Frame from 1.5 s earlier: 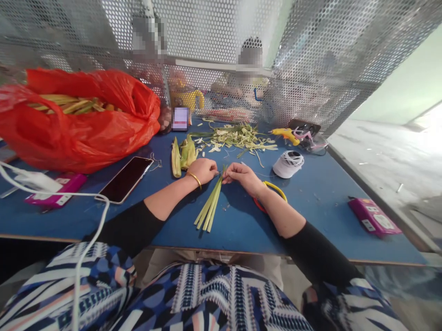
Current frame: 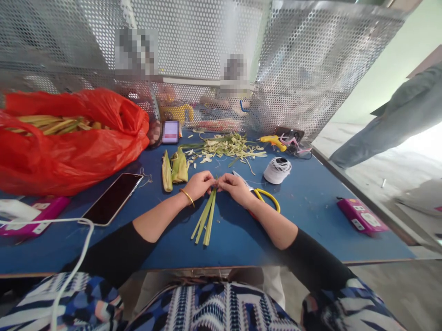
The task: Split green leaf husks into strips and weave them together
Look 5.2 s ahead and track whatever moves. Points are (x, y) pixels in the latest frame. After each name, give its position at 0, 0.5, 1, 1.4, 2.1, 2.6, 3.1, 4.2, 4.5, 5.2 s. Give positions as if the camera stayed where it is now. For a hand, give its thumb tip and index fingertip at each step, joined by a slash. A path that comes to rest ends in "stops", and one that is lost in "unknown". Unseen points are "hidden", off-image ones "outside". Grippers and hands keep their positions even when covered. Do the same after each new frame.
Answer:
bundle of green leaf strips: (208, 211) (208, 207) (204, 194) (197, 193) (195, 167) (195, 163) (194, 164) (195, 170) (198, 172) (208, 160)
red and yellow scissors: (261, 196) (261, 196) (261, 196) (261, 196) (251, 194) (252, 200) (228, 208) (238, 194) stops
left hand: (215, 181)/(213, 184) (218, 173)/(215, 176) (220, 184)/(221, 183) (221, 175)/(219, 175) (212, 167)/(208, 171) (208, 165)/(204, 171) (202, 163)/(199, 171) (216, 161)/(210, 165) (221, 157)/(210, 161) (209, 141)/(213, 142)
right hand: (216, 184)/(219, 186) (217, 182)/(220, 184) (225, 174)/(225, 177) (222, 175)/(224, 179) (264, 207)/(262, 203) (247, 215)/(240, 196) (244, 196)/(222, 200) (225, 194)/(230, 192) (235, 191)/(236, 190) (229, 144)/(227, 148)

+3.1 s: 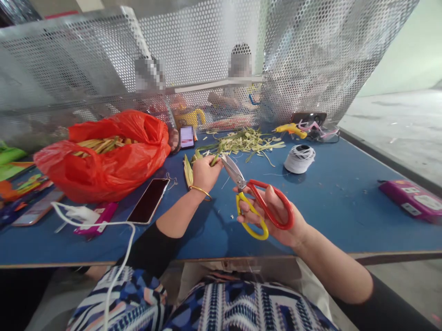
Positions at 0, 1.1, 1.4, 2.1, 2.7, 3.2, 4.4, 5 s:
bundle of green leaf strips: (213, 163) (215, 168) (218, 169) (226, 158) (242, 164) (233, 134) (231, 140) (217, 145)
red and yellow scissors: (253, 197) (260, 186) (260, 187) (258, 183) stops
left hand: (220, 161)/(218, 169) (234, 157)/(228, 161) (239, 153)/(228, 158) (224, 139)/(228, 140) (228, 156)/(235, 142) (227, 157)/(238, 154) (235, 157)/(237, 153) (222, 147)/(223, 146)
right hand: (266, 186)/(245, 193) (246, 188)/(252, 186) (256, 185)/(257, 184) (244, 140)/(243, 143) (229, 154)/(235, 162) (233, 150)/(234, 146) (239, 143)/(241, 144) (233, 166)/(232, 172)

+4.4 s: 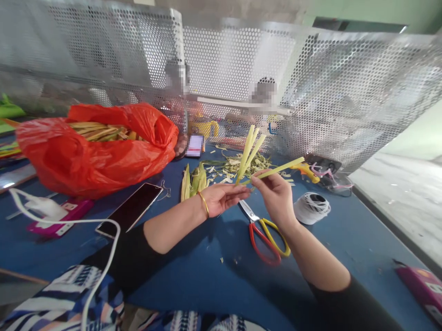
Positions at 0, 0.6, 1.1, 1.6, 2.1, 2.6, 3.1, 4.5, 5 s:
bundle of green leaf strips: (244, 170) (227, 171) (242, 184) (241, 182) (240, 190) (244, 195) (244, 195) (248, 195) (250, 199)
left hand: (243, 189)/(247, 186) (231, 173)/(233, 174) (245, 195)/(249, 194) (242, 193)/(246, 190) (245, 194)/(248, 194) (246, 200)/(250, 202) (248, 201)/(250, 201) (251, 198)/(256, 201) (252, 195)/(257, 205)
right hand: (253, 178)/(254, 179) (240, 203)/(235, 208) (249, 176)/(252, 183) (224, 210)/(225, 217) (251, 181)/(250, 181) (251, 181)/(256, 183) (253, 181)/(254, 181) (277, 159)/(271, 177) (278, 157)/(272, 173)

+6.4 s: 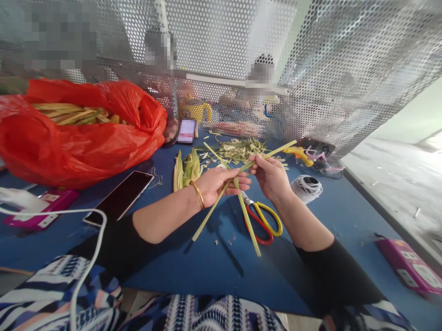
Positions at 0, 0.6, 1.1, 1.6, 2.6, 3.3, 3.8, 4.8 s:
bundle of green leaf strips: (236, 177) (233, 179) (226, 183) (221, 166) (234, 173) (226, 164) (240, 173) (235, 164)
left hand: (238, 170)/(247, 175) (238, 173)/(244, 178) (232, 176)/(236, 175) (225, 162)/(234, 157) (234, 165)/(245, 167) (224, 155)/(234, 159) (248, 168)/(245, 179) (241, 166)/(238, 170)
right hand: (254, 154)/(251, 160) (252, 155)/(255, 169) (230, 184)/(228, 190) (218, 199)/(220, 204) (234, 168)/(239, 175) (234, 182)/(226, 179) (247, 164)/(245, 168) (246, 170)/(246, 159)

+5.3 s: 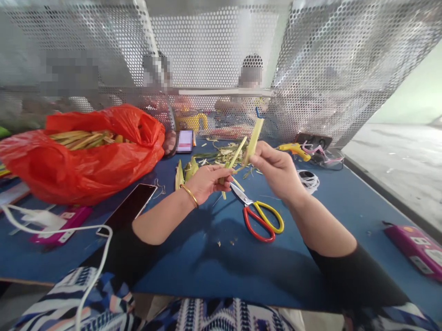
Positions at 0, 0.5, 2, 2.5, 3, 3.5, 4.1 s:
bundle of green leaf strips: (235, 169) (235, 171) (232, 179) (245, 200) (245, 195) (241, 182) (236, 177)
left hand: (237, 171)/(231, 176) (238, 175)/(237, 180) (240, 188)/(239, 189) (250, 212)/(245, 209) (254, 212)/(250, 208) (250, 187)/(247, 193) (246, 182)/(241, 187)
right hand: (247, 157)/(249, 168) (261, 142)/(257, 152) (233, 177)/(237, 182) (238, 167)/(243, 174) (244, 156)/(247, 162) (248, 154)/(249, 158) (234, 167)/(244, 177)

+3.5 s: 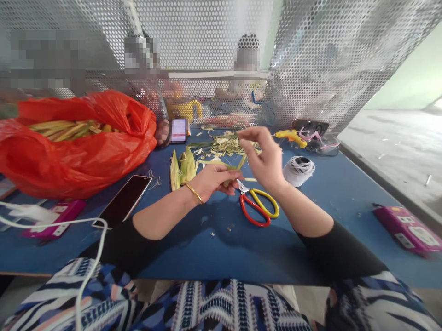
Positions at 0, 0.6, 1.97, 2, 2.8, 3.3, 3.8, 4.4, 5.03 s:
bundle of green leaf strips: (237, 169) (232, 164) (217, 158) (216, 158) (217, 158) (218, 160) (229, 160) (225, 168) (234, 165)
left hand: (246, 174)/(243, 180) (242, 169)/(237, 175) (221, 152)/(224, 149) (221, 151)/(224, 149) (219, 147)/(224, 149) (228, 157)/(227, 158) (228, 154)/(231, 161) (238, 175)/(231, 179) (247, 174)/(233, 183)
right hand: (244, 140)/(245, 144) (230, 154)/(240, 165) (218, 166)/(222, 176) (219, 167)/(223, 176) (235, 152)/(236, 159) (229, 168)/(236, 176) (233, 146)/(238, 156) (225, 153)/(238, 169) (227, 157)/(231, 163)

